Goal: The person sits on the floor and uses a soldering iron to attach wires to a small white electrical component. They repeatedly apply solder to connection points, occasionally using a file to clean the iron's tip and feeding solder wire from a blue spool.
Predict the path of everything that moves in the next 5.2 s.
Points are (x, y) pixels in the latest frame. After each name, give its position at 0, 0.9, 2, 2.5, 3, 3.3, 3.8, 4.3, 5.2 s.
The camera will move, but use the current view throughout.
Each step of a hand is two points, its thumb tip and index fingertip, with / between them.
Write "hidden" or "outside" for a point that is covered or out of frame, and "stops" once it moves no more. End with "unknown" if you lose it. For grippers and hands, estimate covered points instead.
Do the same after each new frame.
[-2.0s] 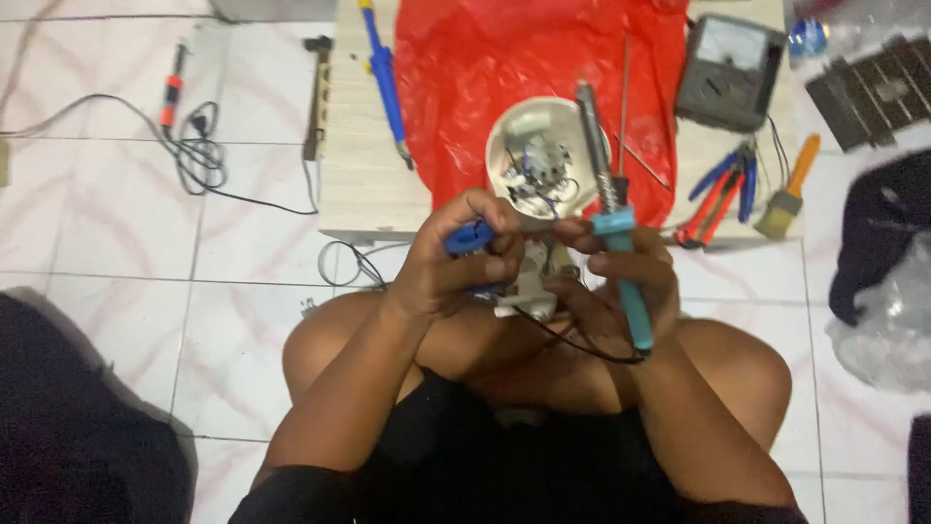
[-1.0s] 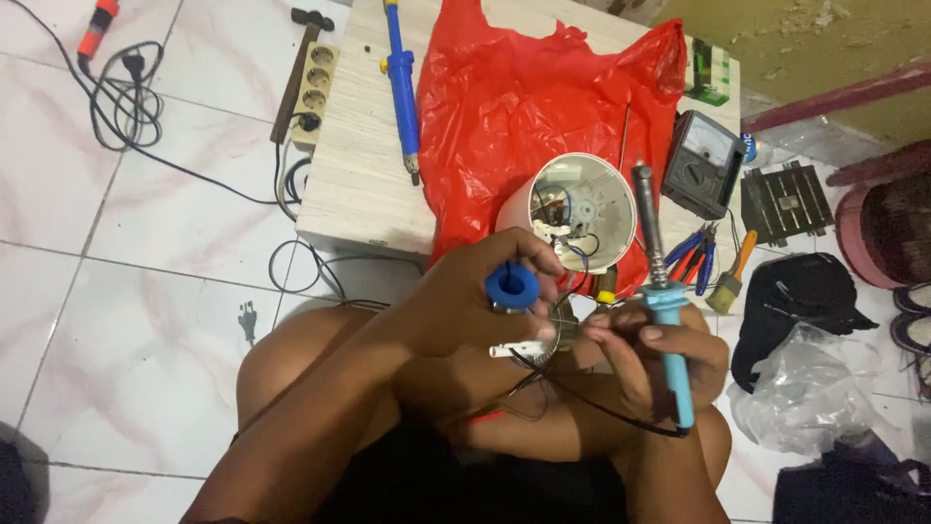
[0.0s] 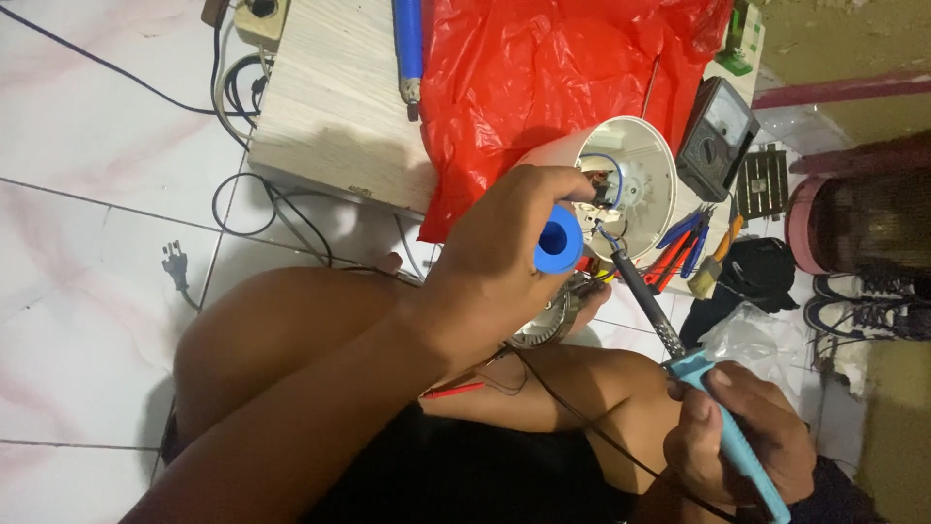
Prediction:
light blue soldering iron: (689, 367) (676, 351) (675, 348) (672, 348) (674, 346) (676, 346) (762, 293) (687, 216) (706, 253)
blue solder spool: (553, 240) (558, 246) (560, 246) (559, 244) (528, 225) (533, 215) (539, 199) (535, 210) (528, 229)
left hand: (577, 256)/(585, 191) (587, 285)/(589, 200) (583, 281)/(588, 201) (585, 279)/(587, 200) (552, 214)/(565, 182) (542, 240)/(572, 188) (540, 218)/(568, 197) (546, 226)/(569, 208) (562, 244)/(556, 188)
right hand: (709, 394)/(714, 376) (694, 380)/(709, 363) (692, 377)/(708, 358) (684, 379)/(690, 356) (682, 380)/(685, 357) (684, 377)/(685, 356) (742, 328)/(727, 316) (617, 239)/(665, 243) (637, 269)/(700, 286)

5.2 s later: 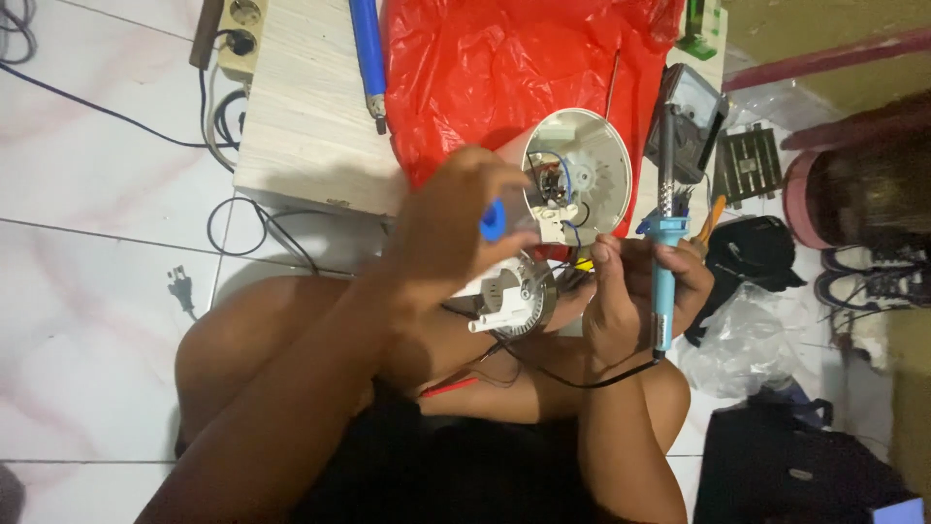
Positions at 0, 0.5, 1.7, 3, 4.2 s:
light blue soldering iron: (665, 229) (670, 252) (590, 233) (693, 376) (659, 371)
blue solder spool: (493, 221) (363, 114) (345, 118) stops
thin blue wire: (576, 237) (582, 234) (525, 227) (567, 212) (568, 216)
left hand: (530, 233)/(518, 181) (375, 135)/(358, 94) (494, 236)/(492, 224) (608, 272)/(619, 269) (607, 272)/(611, 273)
right hand: (604, 250)/(662, 260) (605, 262)/(660, 277) (558, 248)/(577, 249) (710, 402)/(712, 390) (679, 392)/(674, 382)

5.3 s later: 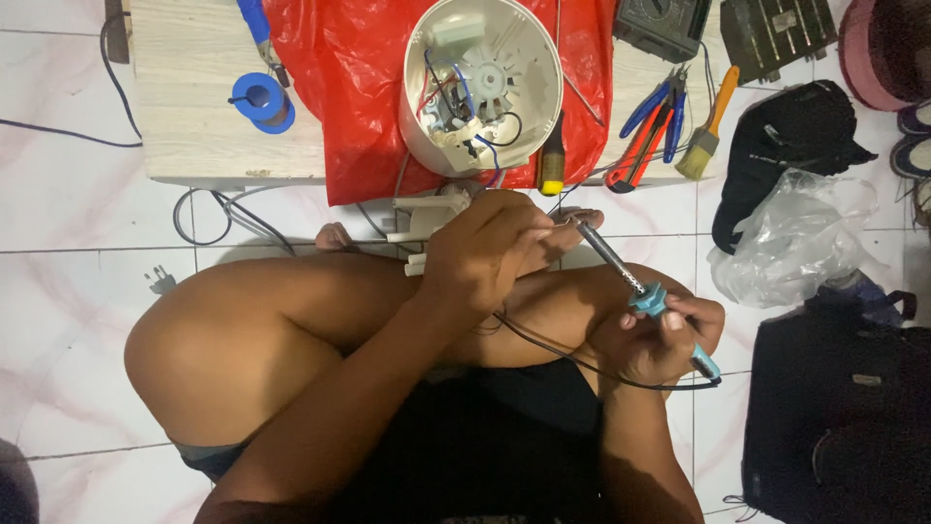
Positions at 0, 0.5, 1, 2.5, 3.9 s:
light blue soldering iron: (649, 300) (736, 279) (763, 178) (532, 215) (581, 209)
thin blue wire: (499, 166) (476, 159) (491, 159) (491, 202) (549, 186)
left hand: (540, 224)/(546, 219) (503, 228)/(508, 218) (499, 205)/(498, 194) (470, 215)/(452, 192) (179, 298)/outside
right hand: (671, 317)/(667, 310) (762, 315)/(772, 310) (754, 226)/(773, 221) (494, 234)/(509, 249) (548, 240)/(557, 245)

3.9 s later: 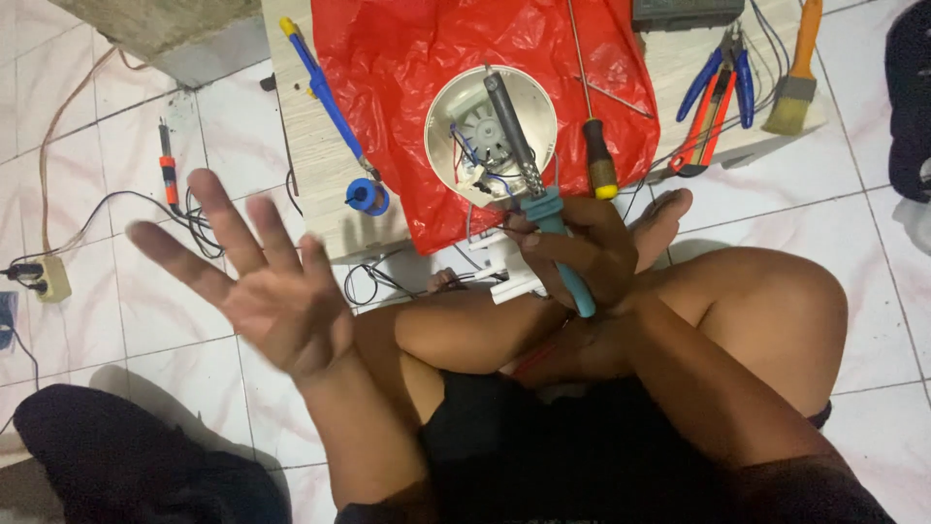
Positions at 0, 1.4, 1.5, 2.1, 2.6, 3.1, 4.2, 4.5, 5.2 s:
light blue soldering iron: (543, 207) (536, 188) (537, 186) (574, 165) (563, 167) (558, 177) (555, 182) (548, 182) (554, 176)
small white switch component: (479, 179) (479, 179) (479, 179) (496, 173) (509, 185) stops
left hand: (284, 317)/(208, 224) (469, 232)/(469, 230) (466, 233)/(468, 231) (502, 218)/(450, 177) (487, 211)/(460, 182) (496, 211)/(462, 194) (497, 217)/(462, 196) (496, 213)/(460, 197) (487, 212)/(454, 195)
right hand: (522, 238)/(529, 240) (499, 233)/(539, 218) (496, 239)/(535, 224) (528, 203)/(564, 206) (519, 201)/(553, 209) (528, 204)/(553, 221) (524, 211)/(544, 228) (517, 211)/(539, 226) (521, 206)/(542, 218)

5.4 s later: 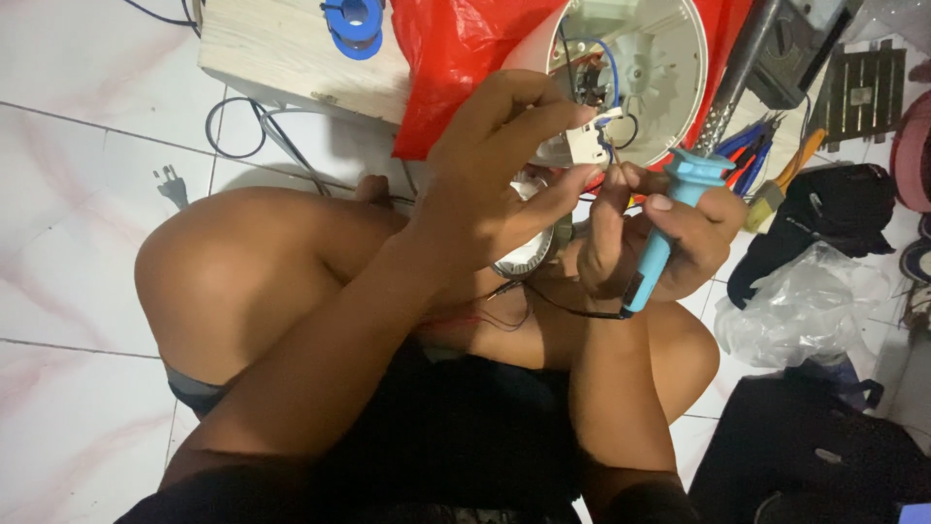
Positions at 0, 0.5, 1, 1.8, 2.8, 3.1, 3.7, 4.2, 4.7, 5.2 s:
light blue soldering iron: (698, 169) (698, 168) (701, 180) (700, 175) (722, 179) (728, 183) (774, 195) (789, 172) (736, 239) (698, 255)
small white switch component: (591, 138) (589, 138) (589, 132) (589, 132) (589, 124) (589, 123) (581, 118) (591, 102) (583, 105) (597, 125)
left hand: (591, 160)/(582, 115) (590, 160)/(583, 117) (586, 152)/(582, 114) (581, 153)/(585, 111) (579, 145)/(578, 102) (578, 145)/(576, 101) (571, 143)/(573, 96) (564, 113)/(577, 81) (561, 126)/(562, 92) (575, 139)/(576, 109)
right hand: (620, 173)/(649, 208) (620, 174)/(649, 208) (623, 183)/(658, 220) (619, 184)/(649, 213) (634, 187)/(683, 219) (636, 187)/(687, 223) (665, 192)/(726, 230) (673, 182)/(730, 202) (761, 286)/(776, 252) (705, 277)/(733, 270)

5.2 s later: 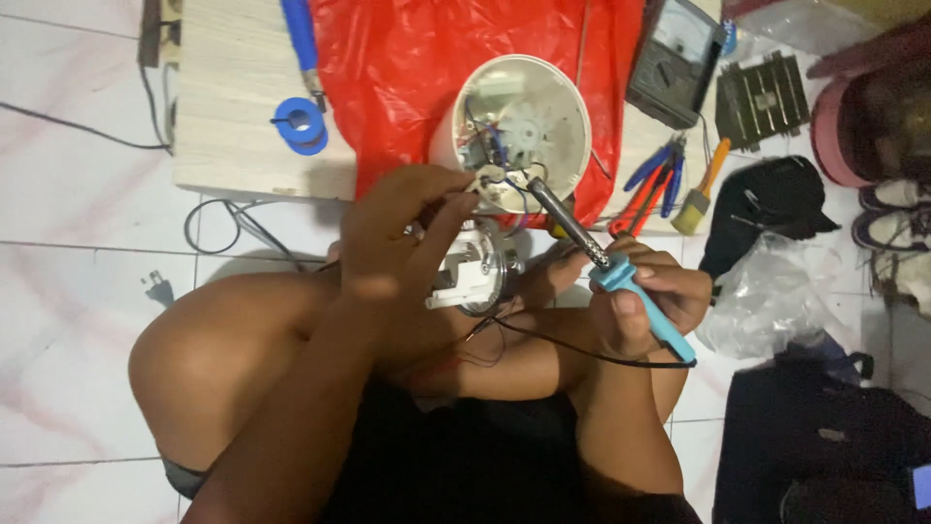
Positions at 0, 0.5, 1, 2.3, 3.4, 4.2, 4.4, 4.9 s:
light blue soldering iron: (614, 272) (607, 281) (603, 280) (631, 274) (734, 130) (596, 124) (599, 109) (631, 126)
small white switch component: (489, 183) (452, 203) (448, 211) (444, 203) (557, 189) (559, 178) (568, 222) (568, 222)
left hand: (473, 197)/(468, 175) (459, 212)/(451, 187) (460, 219)/(456, 192) (456, 214)/(449, 192) (501, 152)/(521, 137) (506, 160)/(505, 116) (501, 196)/(493, 158) (521, 237)/(498, 154)
right hand: (623, 290)/(645, 280) (620, 302)/(636, 292) (617, 304)/(632, 294) (645, 297)/(670, 290) (675, 158)/(706, 163) (534, 163)/(573, 146) (548, 154)/(582, 140) (576, 164)/(607, 152)

